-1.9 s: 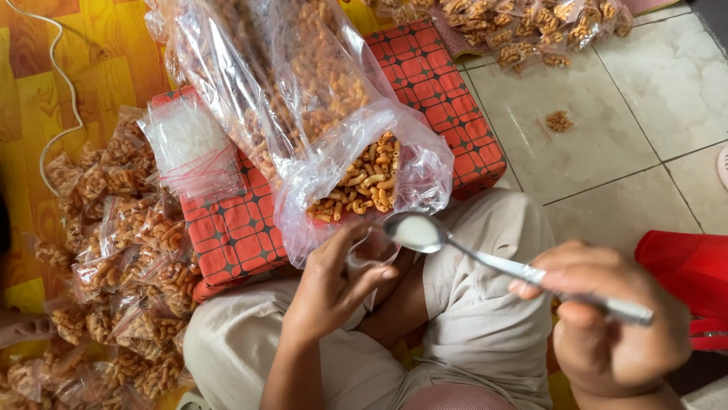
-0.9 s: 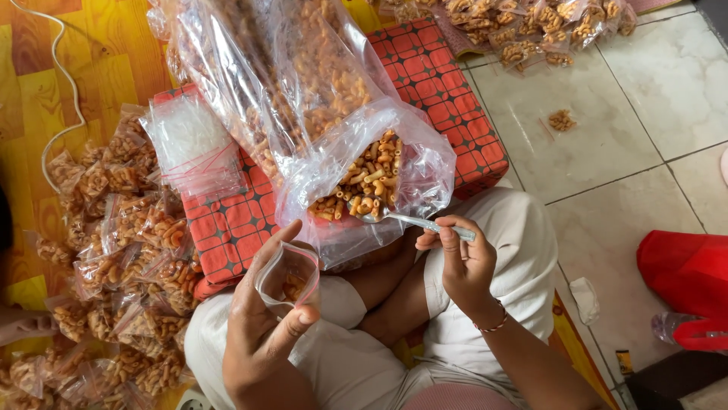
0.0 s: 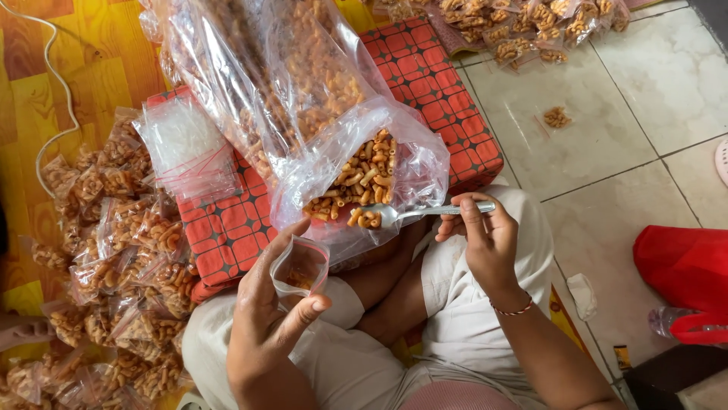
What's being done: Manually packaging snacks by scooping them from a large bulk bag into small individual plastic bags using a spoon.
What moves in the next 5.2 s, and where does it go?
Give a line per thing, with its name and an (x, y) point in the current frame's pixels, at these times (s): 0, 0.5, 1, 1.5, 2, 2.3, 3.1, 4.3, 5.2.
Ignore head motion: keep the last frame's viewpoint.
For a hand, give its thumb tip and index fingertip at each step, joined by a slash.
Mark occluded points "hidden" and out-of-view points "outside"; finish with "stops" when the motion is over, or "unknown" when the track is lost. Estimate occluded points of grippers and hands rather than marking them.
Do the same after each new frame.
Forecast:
metal spoon: (428, 211) (439, 204) (441, 256) (417, 220) (411, 213) (433, 207) (469, 254) (418, 212) (411, 214)
small clear zip bag: (300, 271) (322, 269) (392, 250) (291, 280) (291, 275) (328, 268) (363, 236) (294, 271) (305, 268)
left hand: (332, 303)/(301, 227) (358, 306)/(325, 225) (413, 269)/(379, 214) (315, 286)/(310, 253) (320, 282)/(301, 245) (365, 281)/(333, 232) (386, 251)/(362, 212) (326, 292)/(275, 236) (341, 283)/(299, 226)
right hand: (464, 204)/(456, 202) (478, 198)/(468, 194) (472, 265)/(462, 254) (436, 221)/(439, 215) (442, 220)/(438, 212) (474, 210)/(466, 203) (530, 300)/(523, 281) (448, 221)/(444, 213) (438, 224)/(435, 215)

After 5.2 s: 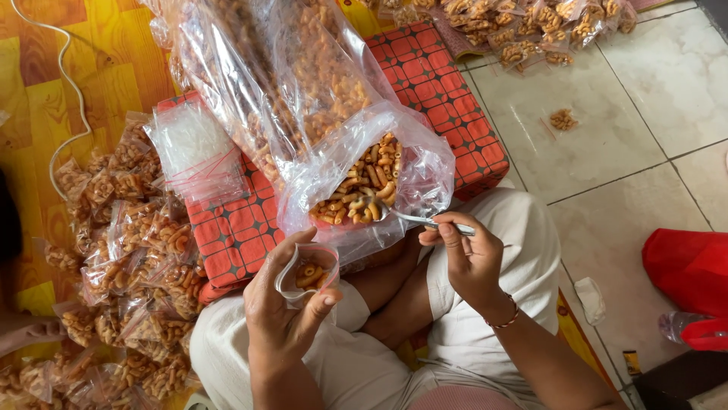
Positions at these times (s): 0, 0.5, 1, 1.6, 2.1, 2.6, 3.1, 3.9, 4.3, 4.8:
metal spoon: (415, 219) (438, 206) (449, 253) (414, 222) (411, 216) (421, 214) (431, 199) (459, 265) (419, 223) (426, 215)
small clear zip bag: (308, 274) (330, 277) (397, 249) (282, 290) (286, 284) (310, 282) (331, 271) (368, 244) (294, 287) (352, 266)
left hand: (343, 290)/(302, 232) (368, 303)/(328, 236) (422, 267)/(385, 215) (311, 312)/(274, 245) (319, 311)/(264, 253) (342, 309)/(287, 250) (370, 293)/(321, 229) (397, 261)/(359, 216) (322, 307)/(274, 258) (390, 290)/(352, 230)
right hand: (442, 229)/(439, 220) (482, 201)/(474, 196) (479, 259)/(475, 254) (423, 228)/(431, 219) (435, 226)/(432, 216) (459, 214)/(452, 207) (468, 197)/(463, 192) (510, 302)/(503, 286) (436, 231)/(439, 223) (455, 221)/(449, 213)

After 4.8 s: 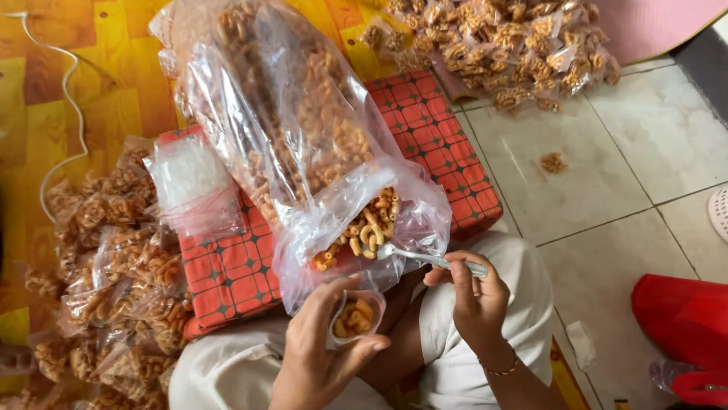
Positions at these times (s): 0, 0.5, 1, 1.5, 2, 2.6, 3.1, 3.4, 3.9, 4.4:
metal spoon: (425, 259) (415, 251) (440, 255) (429, 308) (460, 319) (515, 292) (385, 279) (384, 265) stops
small clear zip bag: (355, 317) (341, 291) (348, 287) (379, 276) (381, 290) (357, 295) (343, 316) (370, 279) (365, 275) (373, 277)
left hand: (392, 343)/(356, 279) (374, 294)/(332, 242) (378, 306)/(340, 255) (392, 304)/(361, 241) (396, 323)/(383, 261) (375, 325)/(360, 277) (348, 332)/(341, 297) (376, 285)/(366, 259) (365, 261)/(357, 251) (367, 263)/(359, 246)
right hand: (455, 267)/(449, 258) (447, 259)/(443, 251) (484, 255)/(475, 249) (464, 340)/(458, 331) (521, 348)/(515, 339) (581, 326)/(583, 307) (377, 306)/(387, 277) (406, 279)/(396, 248) (384, 251)/(386, 248) (385, 255)/(384, 250)

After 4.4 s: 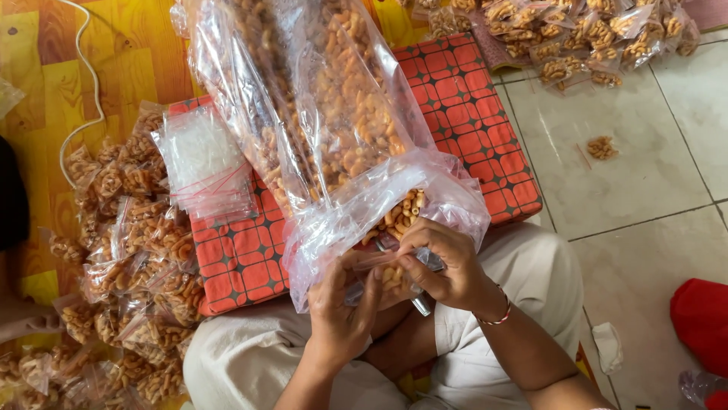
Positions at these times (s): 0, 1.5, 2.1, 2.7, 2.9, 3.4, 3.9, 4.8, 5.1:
small clear zip bag: (387, 279) (394, 287) (402, 314) (206, 290) (142, 282) stops
small clear zip bag: hidden hidden hidden hidden (203, 152) (305, 341) (429, 382) (445, 350) (454, 358)
left hand: (380, 273)/(372, 253) (383, 284)/(384, 272) (376, 300)/(377, 292) (142, 202)/(131, 203) (239, 178)/(222, 166) (296, 393)/(282, 393) (425, 362)/(430, 354) (451, 354)/(434, 361) (473, 367)/(456, 363)
right hand: (402, 263)/(401, 257) (403, 274)/(399, 267) (415, 290)/(419, 289) (427, 299)/(436, 301) (422, 306)/(433, 310) (441, 341)/(442, 320) (455, 361)/(463, 352) (461, 358)/(454, 357) (460, 352)/(450, 337)

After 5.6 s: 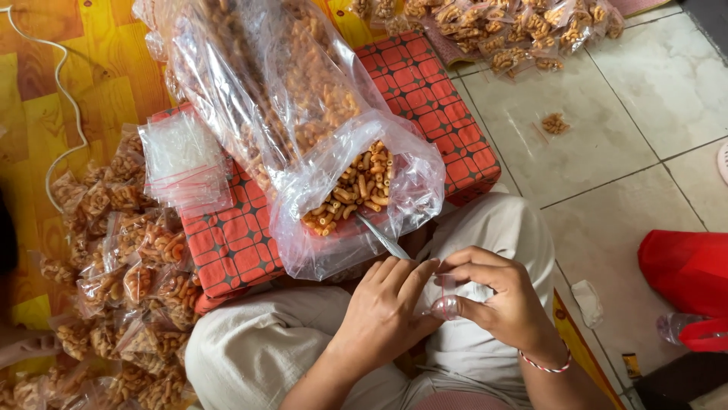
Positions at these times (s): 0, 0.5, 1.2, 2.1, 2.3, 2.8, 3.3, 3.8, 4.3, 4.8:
metal spoon: (382, 237) (382, 237) (382, 237) (382, 237) (386, 234) (399, 222) (395, 238) (422, 233) (402, 222) (410, 215)
small clear zip bag: (440, 296) (477, 293) (439, 293) (386, 296) (374, 285) (360, 286) (365, 283) (379, 300) (379, 298) (362, 276)
left hand: (439, 313)/(438, 259) (438, 327)/(440, 277) (422, 330)/(415, 273) (414, 322)/(386, 256) (404, 321)/(371, 249) (393, 301)/(357, 258) (395, 299)/(357, 262) (396, 309)/(369, 265) (395, 317)/(367, 284) (392, 300)/(363, 235)
right hand: (438, 306)/(445, 284) (468, 311)/(465, 283) (464, 308)/(462, 274) (445, 272)/(437, 252) (404, 287)/(393, 257) (402, 241)/(396, 220) (418, 269)/(404, 251) (441, 263)/(435, 242) (405, 238)/(403, 219) (432, 230)/(426, 214)

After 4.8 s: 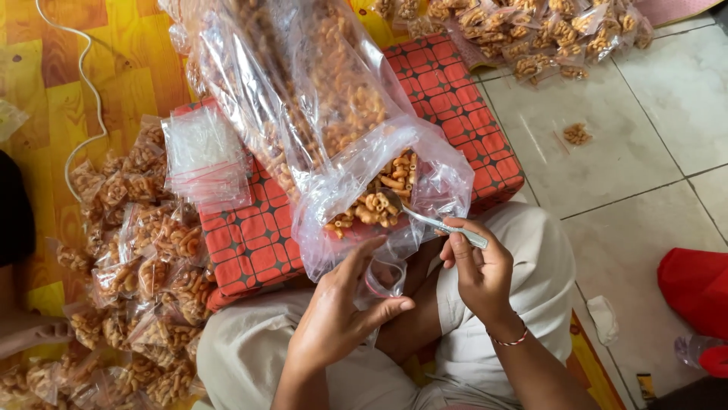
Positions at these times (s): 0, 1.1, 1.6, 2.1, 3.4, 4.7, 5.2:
metal spoon: (429, 221) (422, 234) (495, 216) (417, 236) (456, 241) (464, 277) (426, 244)
small clear zip bag: (382, 282) (307, 316) (392, 253) (390, 246) (402, 281) (346, 290) (355, 278)
left hand: (412, 309)/(385, 241) (329, 364)/(327, 275) (417, 261)/(377, 217) (422, 259)/(377, 212) (423, 308)/(405, 258) (373, 305)/(359, 253) (389, 299)/(365, 241)
right hand: (453, 238)/(447, 222) (450, 242)/(442, 229) (553, 211)/(537, 203) (429, 220)/(416, 220) (495, 245)/(485, 235) (486, 285)/(489, 271) (439, 261)/(439, 246)

